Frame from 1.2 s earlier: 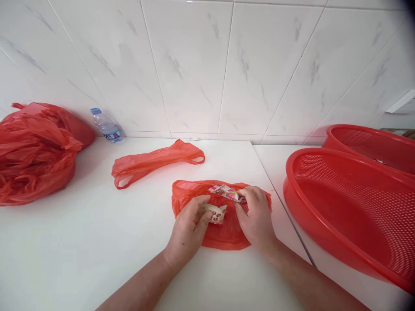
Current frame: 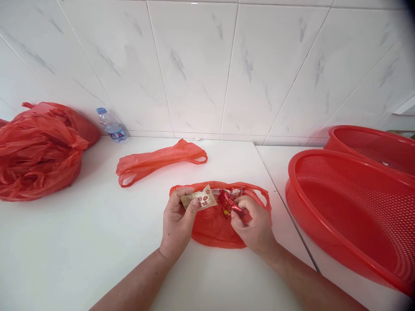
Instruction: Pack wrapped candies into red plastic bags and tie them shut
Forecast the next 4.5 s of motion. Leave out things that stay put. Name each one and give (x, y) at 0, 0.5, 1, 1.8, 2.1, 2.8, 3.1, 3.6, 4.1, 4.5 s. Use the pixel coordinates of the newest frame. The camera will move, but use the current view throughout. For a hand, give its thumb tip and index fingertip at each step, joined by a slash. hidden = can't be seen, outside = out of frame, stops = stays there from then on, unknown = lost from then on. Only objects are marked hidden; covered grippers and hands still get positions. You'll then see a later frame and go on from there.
beige wrapped candy: (200, 200) (215, 211) (215, 209) (218, 208) (217, 206) hidden hidden hidden hidden hidden
red and gold wrapped candy: (230, 203) (247, 187) (232, 206) (236, 199) (227, 213) (223, 218) stops
dark red candy with yellow lettering: hidden (240, 200) (234, 211) (224, 233) (224, 233) (224, 233) (224, 233) hidden hidden hidden
left hand: (197, 201)/(194, 193) (211, 211)/(214, 205) (219, 216)/(222, 215) (222, 219)/(225, 208) (217, 215)/(221, 209) (217, 217)/(223, 215) (216, 218)/(222, 219) (215, 218)/(219, 221) stops
right hand: (235, 214)/(240, 217) (247, 195)/(251, 197) (235, 211)/(237, 213) (243, 199)/(248, 195) (234, 216)/(231, 211) (236, 195)/(231, 202) (224, 192)/(229, 199) (227, 190)/(220, 188) (223, 190)/(225, 193) (229, 189)/(224, 188)

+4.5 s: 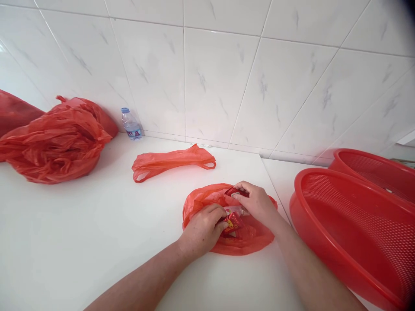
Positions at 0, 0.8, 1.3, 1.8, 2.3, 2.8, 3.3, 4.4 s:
beige wrapped candy: hidden (224, 222) (224, 222) (224, 222) (224, 222) (224, 222) (222, 218) (220, 205)
pink and white wrapped candy: (234, 210) (234, 210) (234, 210) (234, 210) (234, 210) (227, 206) (231, 201) hidden
red and gold wrapped candy: (233, 222) (217, 202) (212, 194) stops
left hand: (222, 222)/(226, 225) (212, 206)/(215, 202) (207, 199)/(209, 195) (202, 200)/(208, 190) (199, 200)/(207, 190) (214, 209)/(215, 209) (215, 224)/(219, 206) (219, 213)/(216, 200)
right hand: (237, 195)/(232, 194) (242, 195)/(233, 193) (245, 191)/(240, 192) (243, 194)/(239, 195) (240, 196)/(236, 198) (230, 208)/(228, 205) (230, 205)/(230, 199) (227, 209)/(236, 217)

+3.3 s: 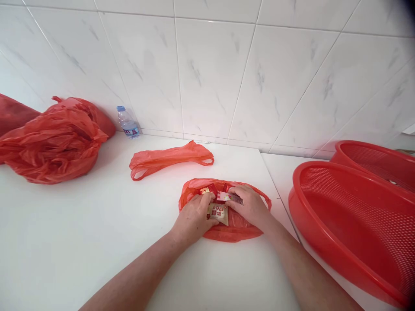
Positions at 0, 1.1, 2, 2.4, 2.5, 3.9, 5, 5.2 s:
beige wrapped candy: (218, 213) (214, 201) (218, 201) (220, 199) (220, 200) (223, 214) (220, 219) (218, 218)
pink and white wrapped candy: (228, 197) hidden hidden hidden hidden (209, 204) stops
left hand: (212, 220)/(216, 202) (215, 209)/(212, 196) (211, 202)/(215, 201) (212, 201)/(213, 201) (214, 203)/(214, 197) (185, 201)/(198, 193) (184, 195)/(186, 201) (185, 196)/(188, 204)
right hand: (228, 201)/(227, 195) (223, 205)/(232, 213) (226, 201)/(232, 209) (219, 211)/(220, 215) (221, 209)/(224, 216) (224, 207)/(230, 208) (218, 213)/(215, 206) (220, 227)/(220, 220)

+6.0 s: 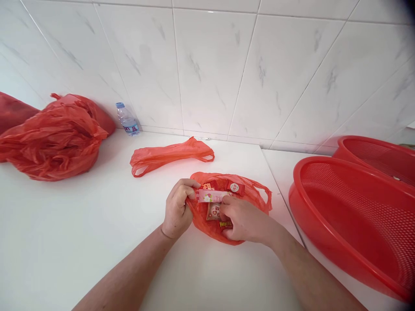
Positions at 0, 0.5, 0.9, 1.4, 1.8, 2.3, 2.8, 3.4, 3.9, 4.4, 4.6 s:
red plastic bag with candies: (227, 208) (228, 208) (226, 207) (227, 210) (226, 173) (229, 186) (230, 186) (227, 190) (218, 197) (220, 206) (223, 206)
dark red candy with yellow lettering: (226, 225) (227, 216) (228, 209) (227, 216) hidden hidden hidden hidden hidden hidden hidden
left hand: (188, 195)/(193, 202) (189, 194)/(193, 200) (185, 191)/(188, 194) (181, 181)/(188, 176) (143, 105)/(143, 90) (159, 170)/(152, 136) (212, 189)/(211, 167) (207, 176)/(206, 170) (202, 176)/(200, 169) (213, 189)/(215, 178) (220, 192)/(216, 167)
right hand: (229, 229)/(230, 227) (230, 199)/(235, 195) (251, 187)/(255, 172) unknown

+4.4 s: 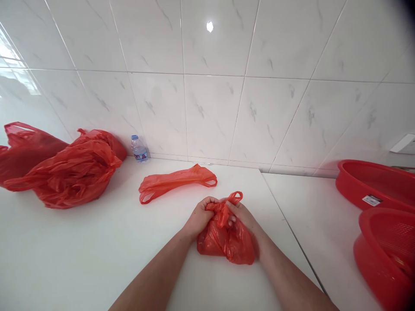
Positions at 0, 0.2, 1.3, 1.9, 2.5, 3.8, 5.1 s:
red plastic bag with candies: (225, 233) (228, 234) (229, 234) (227, 231) (228, 228) (211, 205) (108, 193)
left hand: (218, 215)/(219, 204) (225, 218)/(219, 193) (219, 210)/(226, 211) (216, 208)/(221, 206) (215, 209)/(221, 208) (199, 200)/(201, 192) (97, 188)/(86, 181)
right hand: (228, 202)/(224, 207) (229, 197)/(237, 215) (235, 198)/(223, 200) (230, 209)/(227, 205) (240, 197)/(235, 196) (229, 203)/(225, 203) (229, 204)/(225, 201)

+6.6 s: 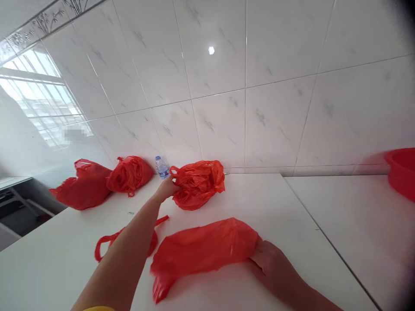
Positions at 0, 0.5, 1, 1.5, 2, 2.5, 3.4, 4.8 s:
empty red plastic bag: (204, 248) (227, 278) (243, 297) (302, 289) (288, 281) (273, 250) (249, 231) (257, 235)
red bag stuffed with crumpled bags: (198, 184) (221, 179) stops
left hand: (183, 188)/(180, 177) (217, 210)/(219, 192) (236, 226)/(236, 209) (200, 256)/(204, 231) (219, 239)/(222, 226) (224, 224)/(216, 239) (219, 222)/(215, 219) (219, 227)/(216, 220)
right hand: (252, 259)/(243, 261) (269, 252)/(279, 265) (292, 242)/(304, 261) (349, 256)/(404, 284) (350, 262)/(348, 265) (336, 221)/(334, 227) outside unknown

